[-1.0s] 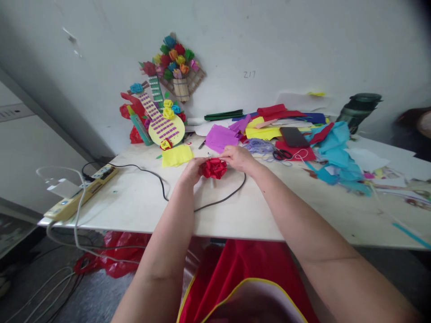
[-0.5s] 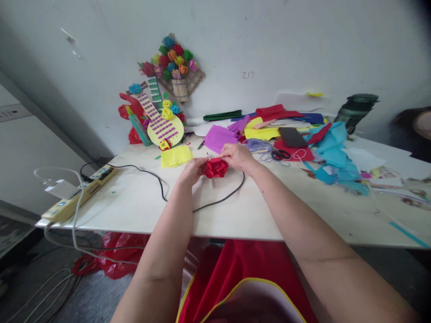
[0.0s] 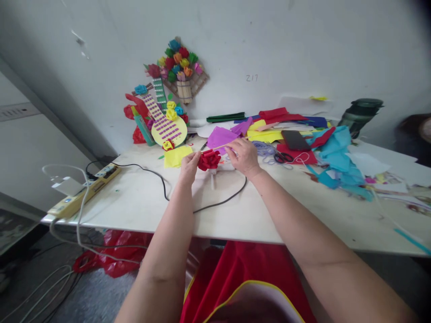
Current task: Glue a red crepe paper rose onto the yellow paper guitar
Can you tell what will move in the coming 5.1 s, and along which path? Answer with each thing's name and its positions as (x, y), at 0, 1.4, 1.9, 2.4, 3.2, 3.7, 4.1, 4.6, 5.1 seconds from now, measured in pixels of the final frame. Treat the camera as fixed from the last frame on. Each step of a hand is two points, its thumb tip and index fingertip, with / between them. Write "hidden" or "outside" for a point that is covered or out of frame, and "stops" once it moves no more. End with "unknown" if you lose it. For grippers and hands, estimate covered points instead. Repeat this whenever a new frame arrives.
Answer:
red crepe paper rose: (209, 160) hidden (209, 159) (211, 160) (211, 161) (211, 160) (208, 159) (195, 153) (206, 157)
thin wooden stick: (221, 147) hidden hidden hidden hidden hidden hidden (205, 139) (222, 140)
white hot glue gun: (224, 165) (238, 143) (232, 144) (234, 145) (233, 146) (233, 146) (234, 144) (230, 160) (219, 168)
right hand: (226, 150)/(225, 148) (241, 154)/(247, 155) (235, 154)/(242, 155) (234, 155)/(241, 157) (230, 156)/(236, 157) (231, 156)/(237, 155) (234, 153)/(240, 153) (233, 166)/(228, 157) (223, 166)/(222, 162)

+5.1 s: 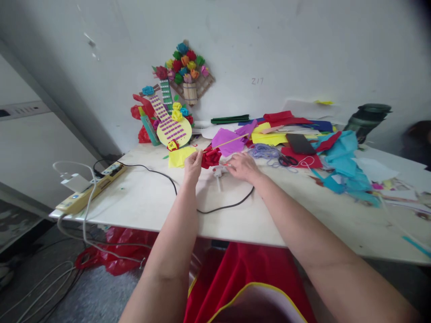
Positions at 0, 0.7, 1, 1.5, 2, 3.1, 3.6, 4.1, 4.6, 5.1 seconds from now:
red crepe paper rose: (211, 158) (220, 167) (220, 168) (220, 168) (220, 168) (219, 168) (220, 168) (218, 168) stops
thin wooden stick: (228, 142) (229, 158) (230, 160) (230, 160) (226, 155) (226, 154) (226, 156) stops
white hot glue gun: (224, 170) (235, 168) stops
left hand: (203, 149)/(203, 160) (216, 157)/(213, 167) (215, 157)/(215, 167) (213, 158)/(217, 161) (218, 168)/(217, 155) (217, 167)/(216, 154) (218, 166)/(218, 156) (217, 166)/(217, 158) (217, 165)/(215, 158) (215, 163)/(213, 156)
right hand: (228, 167)/(226, 163) (233, 160)/(224, 152) (231, 161)/(222, 156) (233, 159)/(222, 156) (234, 158)/(222, 154) (233, 158)/(223, 157) (232, 158)/(224, 159) (233, 160)/(223, 157) (231, 160)/(224, 159) (230, 161)/(224, 155)

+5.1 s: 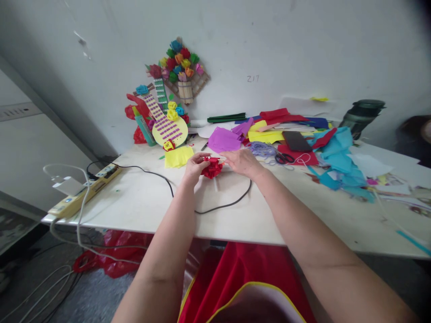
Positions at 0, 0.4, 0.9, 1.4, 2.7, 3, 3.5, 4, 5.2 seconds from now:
red crepe paper rose: (212, 168) (213, 168) (209, 165) (208, 164) (205, 162) (203, 161) (207, 159) (215, 161) (208, 160)
thin wooden stick: (221, 158) (221, 158) (221, 156) hidden (224, 150) (225, 146) (219, 151) (222, 146) (230, 141)
left hand: (211, 163)/(209, 156) (212, 164)/(209, 156) (208, 161)/(205, 154) (205, 160)/(202, 153) (203, 157)/(198, 152) (200, 155)/(195, 152) (204, 154)/(199, 151) (203, 153)/(206, 151) (209, 160)/(204, 152)

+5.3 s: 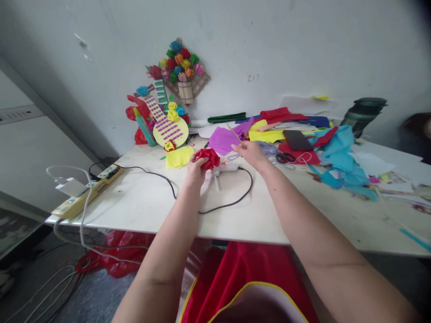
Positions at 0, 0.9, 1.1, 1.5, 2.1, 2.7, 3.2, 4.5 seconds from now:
red crepe paper rose: (208, 159) (219, 165) (219, 166) (220, 167) (217, 166) (217, 166) (217, 167) (215, 169)
thin wooden stick: (236, 135) (223, 146) (224, 148) (225, 143) (224, 152) (224, 155) stops
left hand: (208, 159)/(203, 152) (217, 164)/(211, 151) (217, 165)/(213, 151) (217, 166)/(214, 153) (215, 165)/(210, 153) (216, 165)/(211, 152) (216, 165)/(211, 154) (211, 158)/(212, 154)
right hand: (232, 146)/(238, 154) (227, 156)/(228, 159) (226, 156)/(228, 160) (228, 146)/(229, 154) (227, 156)/(222, 153) (228, 159)/(222, 154) (227, 158)/(221, 155) (226, 161)/(219, 156)

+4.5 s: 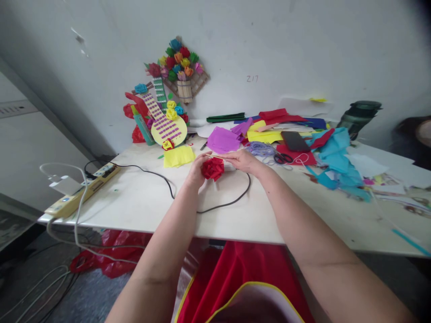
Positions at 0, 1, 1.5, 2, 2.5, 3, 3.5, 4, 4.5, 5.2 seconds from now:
left hand: (210, 157)/(211, 153) (213, 160)/(212, 160) (214, 161)/(212, 160) (215, 162)/(214, 160) (209, 158)/(212, 158) (214, 160)/(215, 161) (215, 161)/(216, 161) (211, 158)/(211, 158) (212, 157)/(213, 157) (217, 166)/(215, 157)
right hand: (225, 160)/(218, 156) (226, 163)/(215, 158) (220, 160)/(216, 157) (220, 161)/(219, 162) (218, 163)/(217, 163) (221, 166)/(221, 164) (222, 166)/(221, 165) (222, 156)/(222, 159) (220, 160)/(216, 159) (223, 158)/(218, 158)

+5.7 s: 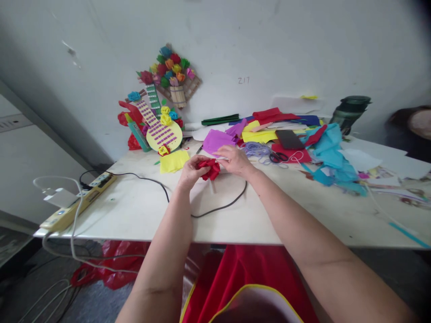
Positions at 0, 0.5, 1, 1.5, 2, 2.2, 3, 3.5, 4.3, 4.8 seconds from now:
red crepe paper rose: (210, 169) (200, 163) (195, 161) (197, 162) (201, 163) (201, 164) (202, 164) (201, 164) (189, 159) (201, 164)
thin wooden stick: (219, 159) (216, 153) (214, 147) (208, 152) hidden hidden hidden (213, 156) (207, 139) (215, 154)
white hot glue gun: (220, 170) (220, 170) (214, 170) (226, 146) (223, 150) (224, 151) (224, 150) (226, 147) (217, 168) (220, 169)
left hand: (211, 168)/(207, 160) (200, 162)/(196, 156) (194, 160)/(191, 154) (195, 162)/(195, 155) (200, 165)/(201, 156) (201, 165)/(201, 156) (202, 165)/(203, 157) (200, 164)/(200, 157) (185, 156)/(181, 154) (201, 163)/(197, 156)
right hand: (219, 159)/(212, 155) (221, 161)/(221, 163) (224, 173)/(218, 166) (230, 158)/(235, 159) (223, 160)/(229, 159) (223, 161)/(225, 157) (223, 161)/(226, 157) (224, 158)/(229, 157) (223, 172)/(215, 162) (220, 154)/(219, 146)

